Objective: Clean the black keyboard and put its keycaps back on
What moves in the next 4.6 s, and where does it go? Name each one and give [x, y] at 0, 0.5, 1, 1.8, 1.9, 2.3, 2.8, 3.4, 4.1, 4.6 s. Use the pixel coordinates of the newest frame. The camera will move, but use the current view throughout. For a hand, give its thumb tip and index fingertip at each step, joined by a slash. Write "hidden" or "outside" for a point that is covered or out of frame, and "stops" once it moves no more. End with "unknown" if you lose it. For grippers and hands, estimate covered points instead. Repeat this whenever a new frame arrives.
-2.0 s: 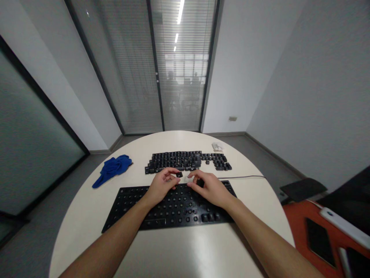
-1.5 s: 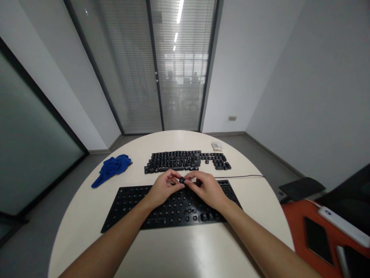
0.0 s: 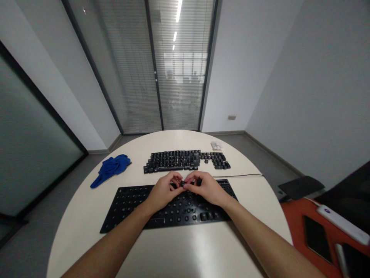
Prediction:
wire keycap puller: [197, 182] [211, 169] [209, 168] [207, 170] [199, 177] [196, 184] [202, 175] [203, 190] [199, 197] [203, 202]
black keycap: [183, 184] [203, 167] stops
left hand: [185, 188]/[182, 180] [186, 199]/[191, 190] [187, 198]/[191, 192] [187, 195]/[192, 184] [185, 189]/[188, 177] [185, 186]/[185, 188] [184, 188]/[184, 189] [186, 208]/[190, 188] [184, 208]/[190, 188] [183, 208]/[189, 189]
right hand: [184, 185]/[184, 183] [205, 169]/[204, 167] [203, 168]/[201, 167] [205, 171]/[205, 171] [199, 181]/[197, 179] [193, 188]/[192, 186] [198, 178]/[194, 179] [197, 196]/[200, 198] [197, 201]/[197, 205] [201, 217]/[194, 215]

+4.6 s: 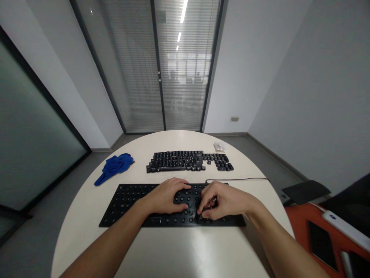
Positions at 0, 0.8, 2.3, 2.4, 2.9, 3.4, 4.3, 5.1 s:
wire keycap puller: [206, 203] [204, 200] [203, 178] [203, 178] [202, 179] [204, 184] [201, 182] hidden
black keycap: [201, 219] [202, 219] [187, 184] [187, 184] [187, 185] [188, 185] [187, 177] [212, 165]
left hand: [186, 208]/[192, 189] [185, 209]/[192, 189] [187, 186]/[189, 184] [187, 188]/[190, 185] [187, 187]/[191, 184] [186, 182]/[190, 183] [187, 179]/[185, 176] [191, 185]/[190, 182]
right hand: [205, 218]/[197, 216] [202, 213]/[201, 213] [195, 181]/[199, 180] [195, 182]/[198, 180] [193, 183]/[195, 182] [195, 189]/[193, 187] [188, 184]/[189, 177] [214, 167]/[216, 165]

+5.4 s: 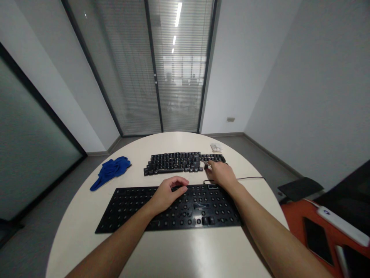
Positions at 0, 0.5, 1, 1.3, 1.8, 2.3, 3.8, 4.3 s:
wire keycap puller: hidden hidden hidden hidden [206, 190] [200, 197] [202, 185] [202, 178]
black keycap: [205, 221] [205, 221] [205, 221] [205, 221] [205, 221] [205, 221] [191, 203] [187, 188]
left hand: [189, 188]/[187, 185] [189, 188]/[188, 186] [187, 187]/[189, 188] [195, 212]/[199, 190] [185, 216]/[194, 193] [186, 217]/[194, 194] [189, 214]/[192, 193] [187, 192]/[187, 188]
right hand: [209, 169]/[210, 166] [207, 168]/[207, 165] [206, 169]/[206, 165] [210, 160]/[209, 164] [200, 186]/[203, 190] [192, 205]/[198, 204] [196, 194]/[192, 192] [192, 183]/[190, 181]

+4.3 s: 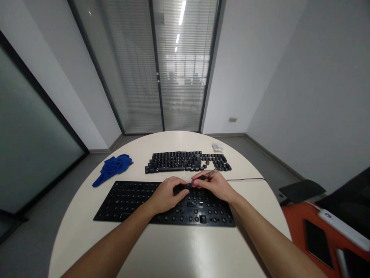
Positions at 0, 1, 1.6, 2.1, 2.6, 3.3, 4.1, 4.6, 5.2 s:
wire keycap puller: [203, 178] [204, 181] [205, 175] [198, 177] [196, 184] [217, 166] [214, 167] [212, 176] [207, 197]
black keycap: [188, 186] [188, 187] [185, 184] [183, 182] [184, 183] [210, 165] stops
left hand: [188, 191]/[188, 187] [187, 185]/[189, 191] [187, 206]/[189, 197] [182, 185]/[186, 181] [184, 184]/[184, 179] [186, 185]/[186, 181] [187, 196]/[191, 190] [198, 230]/[204, 199] [195, 227]/[202, 200]
right hand: [193, 182]/[191, 180] [191, 186]/[190, 187] [201, 169]/[198, 175] [194, 178]/[190, 181] [187, 189]/[181, 181] [212, 167]/[212, 164] [211, 168]/[210, 164] [217, 158]/[211, 164] [200, 202]/[205, 198]

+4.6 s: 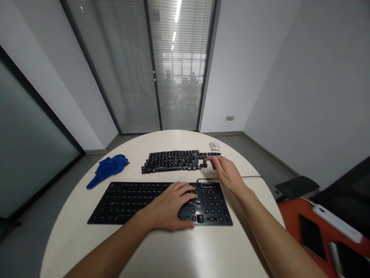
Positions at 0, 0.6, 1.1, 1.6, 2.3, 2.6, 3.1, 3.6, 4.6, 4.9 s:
wire keycap puller: [208, 175] [203, 196] [202, 202] [206, 199] [206, 204] [207, 204] [205, 199] [204, 205] [201, 200] [205, 192]
right hand: [213, 157]/[208, 163] [196, 202]/[201, 198] [192, 213]/[203, 211] [203, 216]/[203, 208] [202, 224]/[198, 220] [205, 217]/[199, 219] [201, 218]/[202, 213] [204, 218]/[199, 219] [200, 216]/[197, 216] [203, 208]/[200, 206]

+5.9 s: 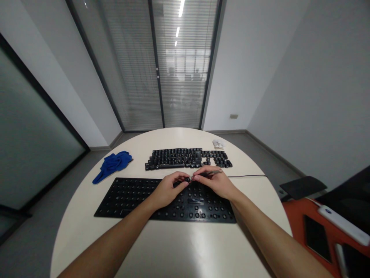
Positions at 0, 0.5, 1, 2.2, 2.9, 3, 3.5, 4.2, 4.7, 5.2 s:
wire keycap puller: [206, 175] [204, 175] [201, 173] [200, 176] [200, 172] [201, 171] [200, 172] [204, 170] [201, 178] [201, 180]
right hand: [194, 177]/[193, 177] [191, 178]/[191, 176] [191, 173]/[193, 173] [190, 176]/[187, 179] [191, 173]/[188, 178] [191, 173]/[188, 177] [191, 174]/[188, 178] [194, 168]/[191, 172] [191, 177]/[187, 176] [191, 183]/[186, 180]

